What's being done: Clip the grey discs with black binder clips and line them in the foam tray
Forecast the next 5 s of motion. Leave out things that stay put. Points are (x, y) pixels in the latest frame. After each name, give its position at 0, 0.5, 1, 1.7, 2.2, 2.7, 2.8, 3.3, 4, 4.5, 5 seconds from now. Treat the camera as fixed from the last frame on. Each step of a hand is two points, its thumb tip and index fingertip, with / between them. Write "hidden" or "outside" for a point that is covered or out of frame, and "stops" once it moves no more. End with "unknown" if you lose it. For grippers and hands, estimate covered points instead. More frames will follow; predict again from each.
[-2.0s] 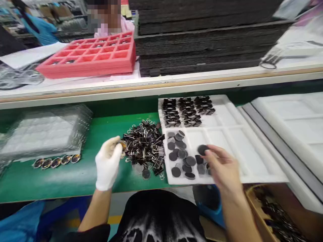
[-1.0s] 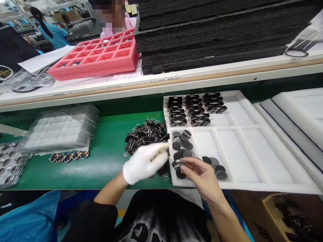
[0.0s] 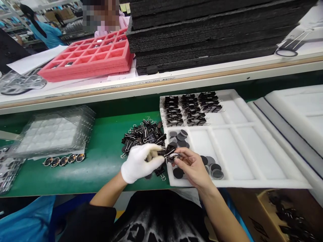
round metal watch case: (173, 158) (177, 167) (182, 153) (187, 153) (163, 159) (171, 160) (175, 157) (188, 154) (189, 164) (186, 157) (226, 118)
grey disc: (173, 157) (177, 166) (181, 153) (187, 153) (163, 157) (171, 158) (175, 156) (188, 152) (189, 163) (186, 156) (226, 117)
black binder clip: (168, 151) (167, 165) (171, 157) (185, 163) (167, 162) (176, 162) (180, 161) (195, 156) (197, 163) (190, 157) (233, 118)
black binder clip: hidden hidden hidden hidden (145, 140) (158, 143) (169, 148) (174, 154) (180, 168) (180, 156) (217, 118)
left hand: (161, 157)/(161, 149) (168, 173)/(153, 167) (166, 164)/(156, 170) (153, 142)/(150, 134) (153, 144)/(149, 142) (157, 141)/(158, 147) (160, 149)/(153, 155) (164, 158)/(154, 159) (175, 176)/(160, 173) (170, 153)/(167, 160) (169, 159)/(175, 150)
right hand: (173, 159)/(173, 154) (176, 168)/(175, 165) (182, 152)/(181, 147) (189, 154)/(186, 152) (160, 161)/(159, 156) (168, 160)/(168, 156) (172, 158)/(173, 153) (184, 153)/(183, 150) (187, 167)/(181, 164) (184, 166)/(183, 144) (220, 121)/(217, 116)

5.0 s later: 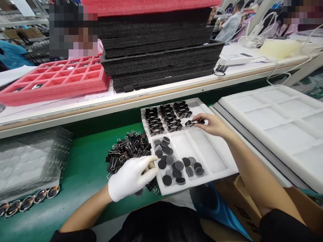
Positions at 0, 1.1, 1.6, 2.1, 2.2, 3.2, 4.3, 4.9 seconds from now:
black binder clip: (201, 122) (192, 119) stops
round metal watch case: (53, 192) (47, 201) (100, 180) (136, 176) (145, 175) (145, 165) (160, 149) (171, 145)
grey disc: hidden (189, 164) (181, 155) (151, 170) (153, 174) (150, 165) (165, 149) (175, 145)
black binder clip: hidden hidden hidden hidden hidden (148, 151) (154, 154) (173, 153)
left hand: (156, 168)/(160, 159) (64, 192)/(51, 199) (105, 182)/(104, 184) unknown

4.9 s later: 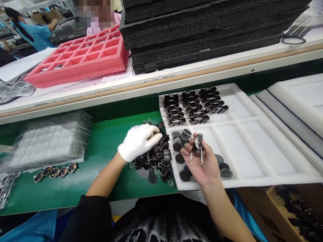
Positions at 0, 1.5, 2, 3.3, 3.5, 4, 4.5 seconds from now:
round metal watch case: (198, 140) (182, 159) (184, 166) (190, 155) (189, 155) (188, 154) (218, 112)
grey disc: (198, 138) (182, 156) (183, 164) (187, 152) (186, 152) (185, 152) (216, 112)
black binder clip: (197, 149) (194, 159) (197, 165) (200, 157) (201, 157) (201, 154) (226, 111)
black binder clip: hidden (170, 160) (175, 169) (184, 156) (183, 156) (181, 154) (215, 113)
left hand: (159, 137)/(159, 135) (161, 164)/(148, 167) (167, 174)/(152, 173) (178, 156)/(169, 164) (178, 159)/(167, 162) (178, 160)/(174, 153) (153, 149)/(155, 141)
right hand: (198, 139)/(194, 137) (180, 160)/(177, 156) (183, 172)/(176, 164) (189, 169)/(186, 141) (189, 163)/(183, 148) (190, 155)/(186, 150) (219, 113)/(219, 111)

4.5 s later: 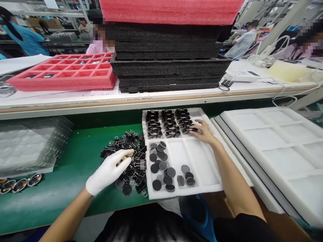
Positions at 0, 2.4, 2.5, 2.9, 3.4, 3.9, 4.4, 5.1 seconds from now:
black binder clip: (185, 130) (190, 134) stops
round metal watch case: hidden (77, 169) (82, 162) (95, 156) (90, 152) (125, 164) (137, 159) (132, 170)
grey disc: hidden hidden hidden (165, 165) (140, 165) (125, 163) (137, 158) (132, 168)
group of round metal watch cases: (19, 184) (80, 166) (87, 160) (94, 158) (86, 158) (78, 157) stops
left hand: (130, 158)/(133, 151) (85, 169)/(76, 165) (89, 165)/(82, 159) (99, 160)/(95, 155) (96, 155)/(95, 146) (124, 170)/(126, 160) (122, 156)/(123, 155) (122, 167)/(110, 171)

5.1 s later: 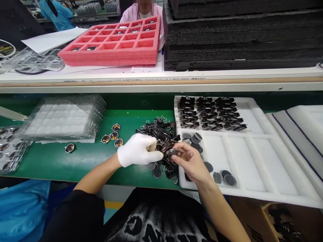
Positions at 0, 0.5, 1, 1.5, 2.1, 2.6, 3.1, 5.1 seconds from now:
round metal watch case: (172, 156) (183, 153) (182, 147) (192, 156) (185, 165) (190, 161) (196, 163) (249, 99)
grey disc: (172, 155) (183, 152) (182, 146) (192, 155) (185, 163) (190, 159) (196, 161) (249, 98)
black binder clip: (161, 147) (169, 152) (176, 153) (191, 163) (193, 165) (200, 159) (205, 161) (255, 98)
black binder clip: hidden hidden hidden hidden (172, 158) (178, 167) (187, 165) (244, 98)
left hand: (160, 151)/(149, 153) (162, 157)/(147, 157) (167, 158)/(159, 164) (158, 130)/(153, 133) (169, 164)/(153, 161) (166, 168)/(154, 167) (176, 167)/(163, 170) (141, 174)/(144, 165)
right hand: (171, 157)/(173, 150) (180, 154)/(182, 150) (182, 147)/(184, 146) (189, 154)/(186, 150) (182, 164)/(180, 159) (188, 163)/(184, 159) (191, 166)/(186, 161) (247, 98)/(248, 100)

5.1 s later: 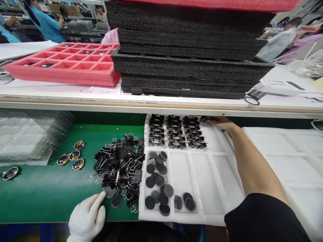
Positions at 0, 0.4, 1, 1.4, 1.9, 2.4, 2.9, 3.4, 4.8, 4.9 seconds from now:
round metal watch case: (78, 164) (78, 164) (78, 164) (83, 169) (88, 167) (102, 187) (130, 198) (144, 192) (137, 209) (136, 209)
grey disc: (190, 204) (190, 204) (190, 204) (190, 201) (190, 185) (131, 199) (134, 193) (146, 188) (141, 203) (141, 203)
left hand: (100, 203)/(105, 192) (102, 203)/(104, 193) (87, 170)/(82, 164) (88, 172)/(83, 160) (95, 169)/(94, 161) (103, 179)/(107, 166) (134, 201)/(136, 170) (131, 165)/(125, 161) (138, 207)/(122, 207) (137, 204)/(123, 205)
right hand: (208, 119)/(210, 120) (208, 122)/(212, 118) (191, 198)/(185, 181) (187, 202)/(185, 196) (189, 187)/(194, 182) (134, 203)/(134, 196) (134, 197)/(130, 191) (147, 187)/(146, 182) (140, 205)/(138, 202) (142, 202)/(139, 199)

